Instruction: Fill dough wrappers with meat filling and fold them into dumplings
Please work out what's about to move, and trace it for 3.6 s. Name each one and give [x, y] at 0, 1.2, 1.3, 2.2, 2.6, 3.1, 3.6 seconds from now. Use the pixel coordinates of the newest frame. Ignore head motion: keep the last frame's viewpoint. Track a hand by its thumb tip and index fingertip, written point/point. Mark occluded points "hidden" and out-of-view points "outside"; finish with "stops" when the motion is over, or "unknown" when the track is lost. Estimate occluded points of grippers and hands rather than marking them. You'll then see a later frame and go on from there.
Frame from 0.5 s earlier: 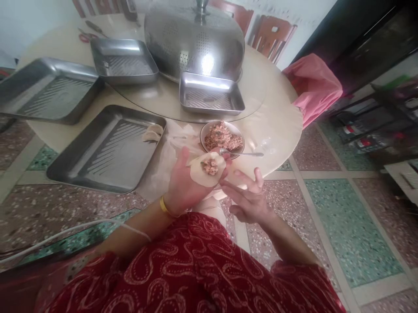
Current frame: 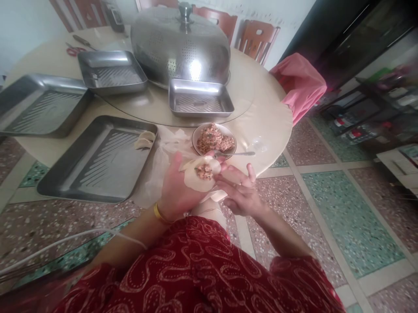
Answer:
round dough wrapper with meat filling: [202, 173] [207, 171] [208, 171] [207, 176] [210, 178] [196, 177] [150, 189]
left hand: [182, 151]/[214, 152] [187, 150]/[216, 152] [188, 149]/[217, 152] [188, 153]/[220, 154] [188, 156]/[221, 156] [171, 161]/[204, 157] [112, 177]/[155, 163]
right hand: [221, 203]/[215, 184] [268, 146]/[262, 140] [269, 148]/[264, 140] [226, 203]/[218, 194] [222, 211]/[211, 210] [225, 210]/[216, 202] [171, 140]/[172, 134]

